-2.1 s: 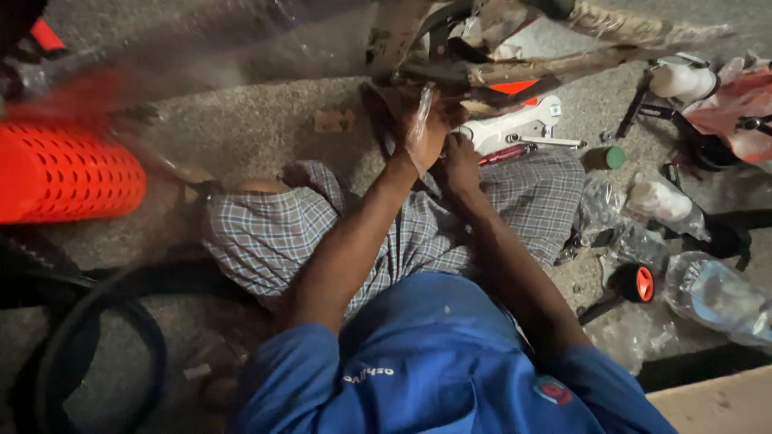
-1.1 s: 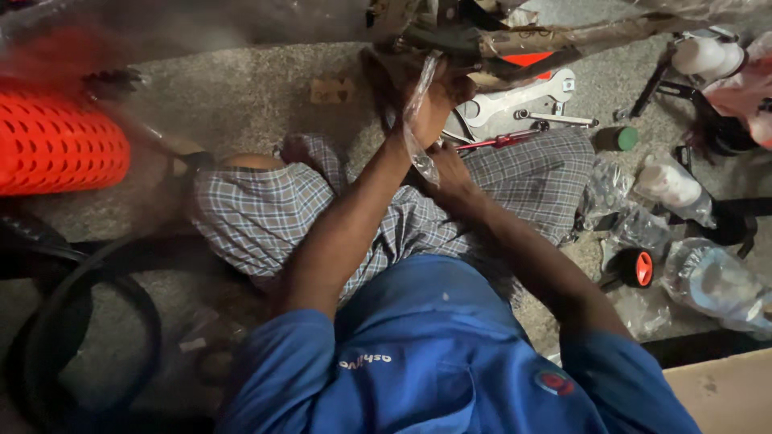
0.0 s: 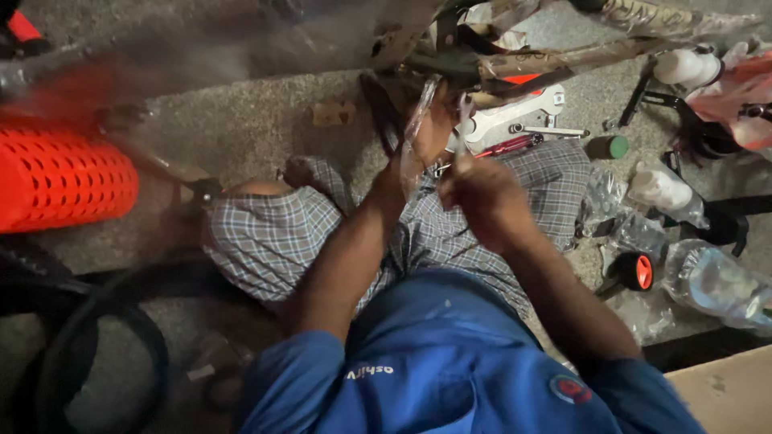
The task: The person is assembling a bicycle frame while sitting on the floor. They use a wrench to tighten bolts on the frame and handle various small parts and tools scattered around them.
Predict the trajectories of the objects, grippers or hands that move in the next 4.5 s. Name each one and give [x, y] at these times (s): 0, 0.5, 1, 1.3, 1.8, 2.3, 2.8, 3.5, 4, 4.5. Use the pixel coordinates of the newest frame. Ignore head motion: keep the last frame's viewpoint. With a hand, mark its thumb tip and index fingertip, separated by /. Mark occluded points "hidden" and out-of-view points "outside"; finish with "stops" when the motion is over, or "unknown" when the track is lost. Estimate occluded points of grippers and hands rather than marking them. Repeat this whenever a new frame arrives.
small silver open-ended wrench: [463, 127] [445, 79] [425, 48] [441, 63] [423, 74] [411, 63] [422, 52] [445, 62] [429, 61] [426, 52]
wrapped green bicycle frame: [428, 34] [442, 31] [450, 23] [438, 20] [448, 16] [452, 22] [449, 24] [447, 27] [453, 16] [453, 26]
left hand: [431, 92]/[457, 91] [448, 105]/[463, 99] [414, 91]/[436, 85] [436, 95]/[457, 93] [431, 102]/[443, 105] [425, 98]/[435, 102] [425, 92]/[435, 96] [443, 95]/[453, 100] [415, 101]/[425, 93] [415, 85]/[443, 70]
right hand: [466, 161]/[453, 180] [455, 108]/[438, 111] [404, 58]/[394, 63] [448, 102]/[436, 110] [425, 97]/[411, 104] [412, 73]/[403, 78] [407, 59]/[398, 68] [444, 87]/[442, 104] [423, 80]/[418, 92] [414, 54]/[403, 58]

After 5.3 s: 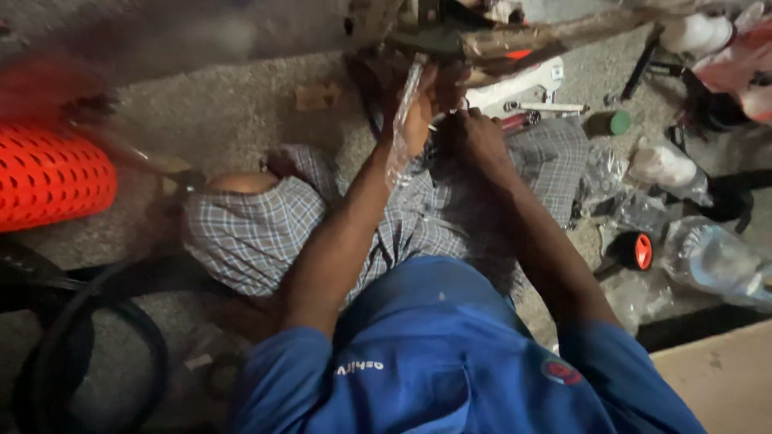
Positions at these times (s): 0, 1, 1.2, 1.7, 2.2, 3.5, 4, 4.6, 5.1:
wrapped green bicycle frame: [410, 22] [413, 6] outside outside outside outside outside outside outside
dark metal pliers: hidden [457, 129] [523, 136] [494, 128] [492, 85] hidden hidden hidden hidden
left hand: [427, 72]/[451, 64] [421, 64]/[438, 74] [425, 64]/[437, 74] [421, 63]/[456, 39] [425, 40]/[464, 28] [419, 36]/[459, 50] [424, 37]/[457, 49] [421, 31]/[449, 43] [427, 27]/[459, 44]
right hand: [455, 131]/[458, 110] [487, 144]/[476, 132] [572, 149]/[585, 114] [479, 147]/[468, 126] [469, 96]/[482, 66] [456, 36]/[465, 35] [473, 19]/[480, 1] [457, 34]/[474, 20] [457, 28]/[472, 20]

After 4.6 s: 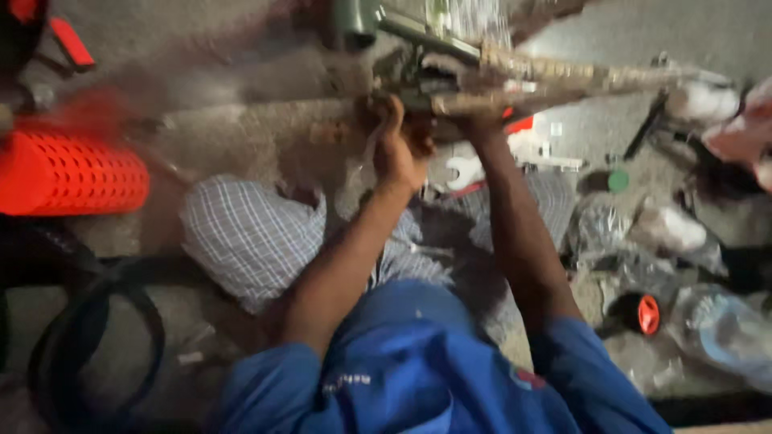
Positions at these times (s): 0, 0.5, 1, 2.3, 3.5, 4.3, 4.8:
wrapped green bicycle frame: [398, 54] [400, 61] [400, 66] [396, 65] [410, 61] [421, 72] [408, 66]
left hand: [389, 105]/[417, 115] [392, 103]/[423, 116] [393, 111]/[426, 120] [393, 112]/[423, 125] [420, 146]/[399, 123] [419, 136]/[407, 124] [413, 135]/[401, 123]
right hand: [442, 107]/[457, 97] [441, 103]/[454, 97] [446, 114]/[446, 105] [449, 118]/[447, 110] [411, 141]/[419, 106] [404, 133]/[413, 123] [405, 136]/[407, 114]

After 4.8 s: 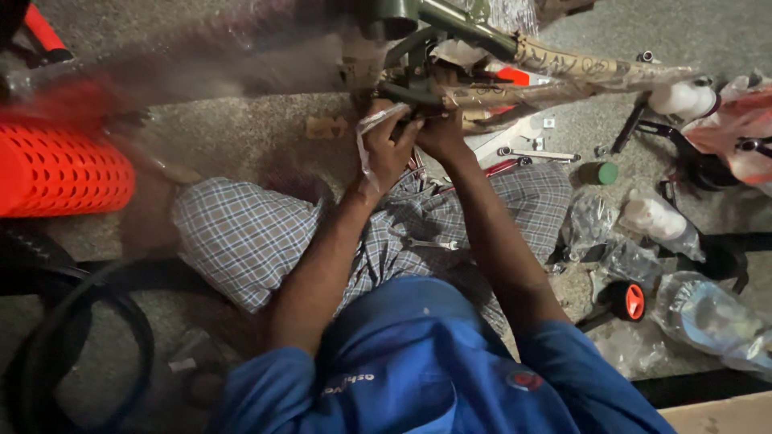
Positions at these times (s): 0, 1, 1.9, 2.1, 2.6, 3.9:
small silver open-ended wrench: [433, 244] hidden [417, 150] [406, 148] [391, 119] [387, 99]
wrapped green bicycle frame: [413, 51] [400, 64] [421, 57] [420, 62] [416, 64] [432, 71]
left hand: [419, 122]/[407, 110] [422, 133]/[404, 108] [431, 128]/[425, 114] [431, 125]/[428, 106] [407, 115]/[402, 94] [418, 129]/[404, 119]
right hand: [404, 123]/[407, 101] [428, 259]/[433, 250] [428, 171]/[414, 175] [421, 175]/[406, 176] [416, 148]/[402, 156] [401, 124]/[391, 127]

